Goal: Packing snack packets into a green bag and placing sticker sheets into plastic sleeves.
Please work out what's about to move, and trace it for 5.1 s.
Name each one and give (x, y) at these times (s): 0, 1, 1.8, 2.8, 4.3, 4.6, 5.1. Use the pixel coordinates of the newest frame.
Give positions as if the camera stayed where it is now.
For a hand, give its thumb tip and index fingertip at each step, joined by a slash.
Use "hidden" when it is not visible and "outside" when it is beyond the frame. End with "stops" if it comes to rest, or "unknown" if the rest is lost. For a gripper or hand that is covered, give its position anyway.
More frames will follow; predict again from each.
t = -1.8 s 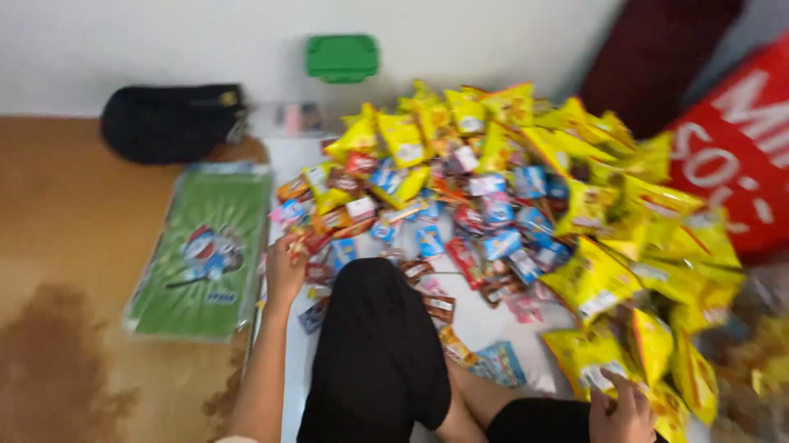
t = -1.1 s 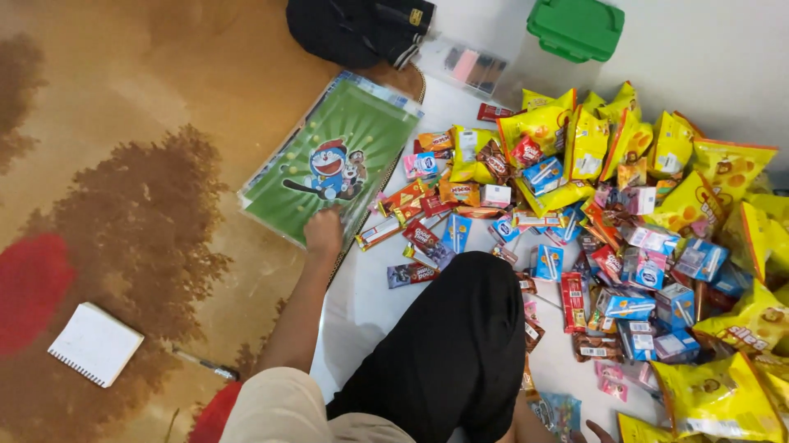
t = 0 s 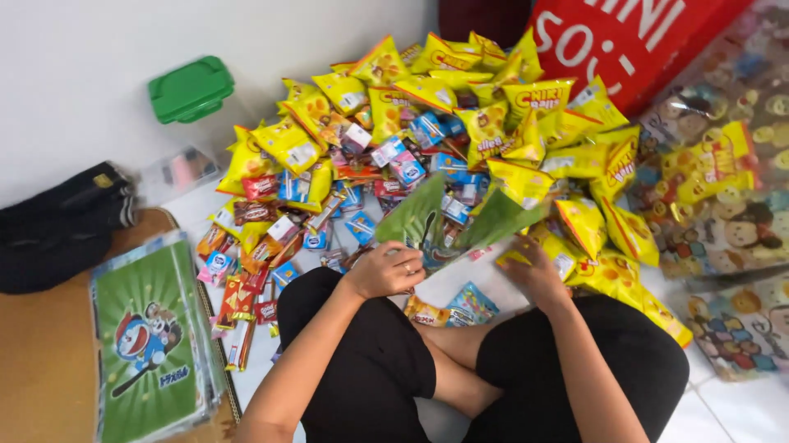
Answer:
green Doraemon plastic bag: (450, 224) (427, 239) (444, 263) (445, 218) (438, 236) stops
left hand: (425, 273)/(419, 272) (382, 266)/(396, 231) (409, 264)/(383, 248) (407, 260)/(419, 219) (412, 245)/(405, 232) (422, 268)/(414, 252) (437, 266)/(434, 266)
right hand: (501, 267)/(521, 236) (487, 297)/(479, 279) (486, 296)/(483, 300) (483, 276)/(481, 271) (486, 261)/(490, 265) (471, 277)/(480, 271) (465, 282)/(476, 273)

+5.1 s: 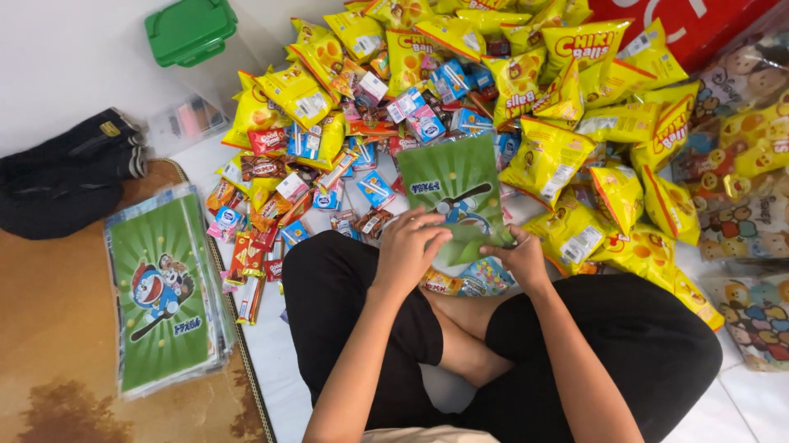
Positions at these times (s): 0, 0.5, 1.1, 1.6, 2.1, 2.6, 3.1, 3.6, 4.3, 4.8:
small pink and blue milk carton: hidden hidden hidden (542, 176) (453, 241) (459, 251) stops
yellow Chiki Balls bag: (546, 160) (546, 160) (546, 160) (547, 137) (539, 141) (539, 141) (540, 130) stops
left hand: (450, 234)/(448, 235) (411, 245)/(426, 220) (411, 240)/(437, 210) (415, 247)/(436, 218) (416, 254)/(436, 224) (425, 251)/(440, 222) (428, 250)/(448, 219) stops
right hand: (480, 252)/(492, 243) (503, 222)/(507, 206) (521, 198)/(517, 176) (532, 194)/(559, 168) (461, 254)/(448, 228) (480, 232)/(476, 221) (529, 209)/(536, 165) (519, 200)/(516, 178) (505, 247)/(501, 213) (492, 257)/(482, 242)

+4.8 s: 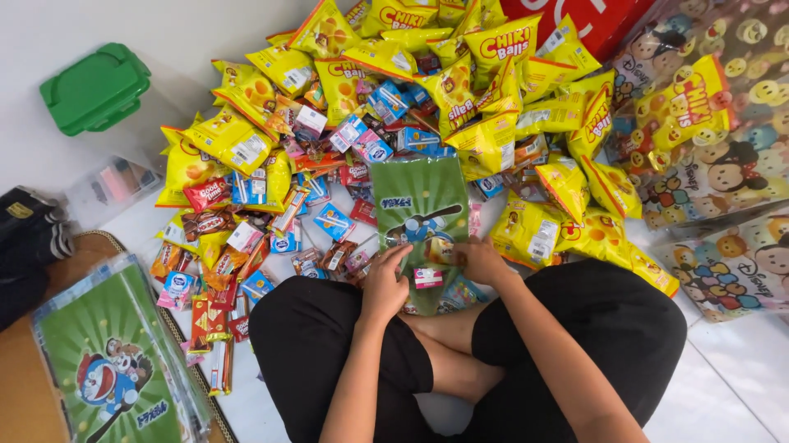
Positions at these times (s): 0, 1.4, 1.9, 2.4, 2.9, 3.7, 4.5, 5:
orange and white snack packet: (441, 250) (425, 276) (425, 276) (425, 276) (425, 276) (425, 276) hidden hidden
orange and white snack packet: hidden hidden hidden (542, 153) (432, 258) (427, 258) (435, 258) (435, 258)
yellow Chiki Balls bag: (563, 187) (563, 187) (590, 173) (570, 190) stops
left hand: (399, 281)/(412, 248) (404, 278)/(413, 248) (399, 272)/(419, 243) (397, 269)/(412, 242) (399, 269)/(415, 244) (397, 274)/(407, 250) (367, 244)/(368, 230) (379, 242)/(380, 238)
right hand: (463, 266)/(450, 254) (465, 233)/(457, 227) (541, 183)/(543, 156) (520, 168)/(528, 156) (438, 277)/(430, 270) (465, 273)/(459, 276) (489, 263)/(474, 250) (482, 263)/(463, 248)

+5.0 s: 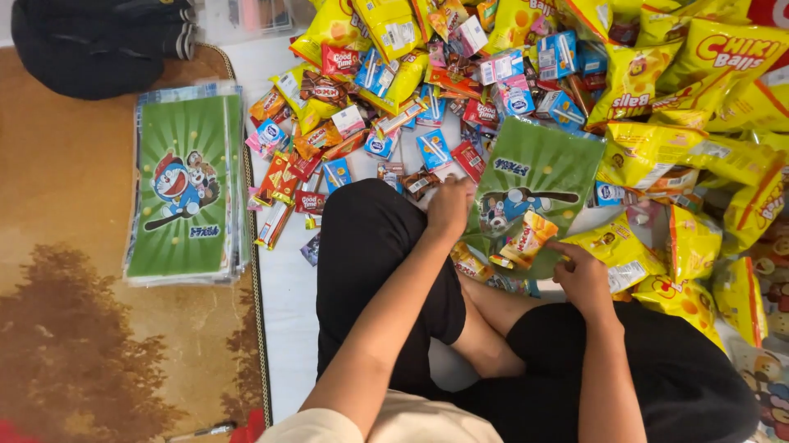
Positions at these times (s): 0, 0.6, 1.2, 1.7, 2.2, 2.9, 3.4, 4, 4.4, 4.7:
orange and white snack packet: (529, 239) (529, 239) (529, 239) (529, 239) (529, 239) (529, 239) (529, 239) (529, 239) (517, 240) (511, 236)
small brown snack packet: hidden hidden (459, 217) (461, 209) (506, 237) (500, 250) hidden hidden hidden hidden
red snack packet: (469, 160) (469, 160) (469, 160) (469, 160) (469, 160) (469, 160) (458, 158) (511, 213) (501, 242) hidden
left hand: (467, 197)/(469, 193) (457, 223)/(446, 202) (447, 210)/(434, 195) (451, 209)/(447, 202) (513, 243)/(517, 227) (461, 210)/(485, 174) (465, 190)/(474, 177) (506, 219)/(499, 202) (494, 253)/(493, 239) (489, 249)/(498, 243)
right hand: (563, 268)/(551, 244) (562, 270)/(549, 245) (562, 270)/(549, 246) (561, 271)/(548, 247) (560, 269)/(549, 245) (556, 269)/(544, 247) (553, 268)/(539, 246) (554, 269)/(541, 245) (562, 254)/(582, 225) (613, 253)/(655, 272)

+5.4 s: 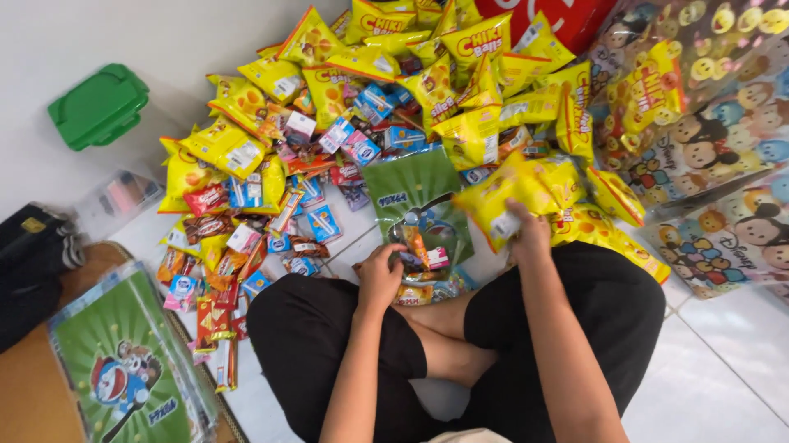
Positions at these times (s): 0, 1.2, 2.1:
yellow Chiki Balls bag: (505, 201) (443, 248) (432, 213)
left hand: (400, 263)/(407, 250) (397, 258)/(397, 242) (366, 214)/(358, 186)
right hand: (501, 192)/(516, 192) (450, 258)/(453, 241) (512, 184)/(515, 166)

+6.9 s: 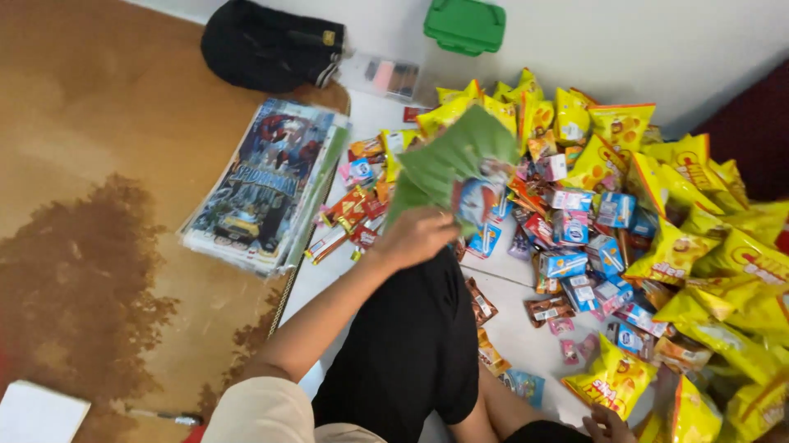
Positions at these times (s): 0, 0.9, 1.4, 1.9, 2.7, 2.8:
green Doraemon plastic bag: (454, 178) (537, 327) (551, 330) (567, 343) (542, 336) (546, 335)
left hand: (452, 227)/(458, 232) (468, 328)/(519, 318) (532, 321)/(505, 307) (555, 352)/(582, 304) (506, 323)/(509, 326) (501, 331)/(511, 333)
right hand: (584, 417)/(595, 405) (568, 392)/(576, 395) (564, 384)/(579, 384) (545, 382)/(566, 377) (543, 397)/(541, 382) (555, 393)/(556, 359)

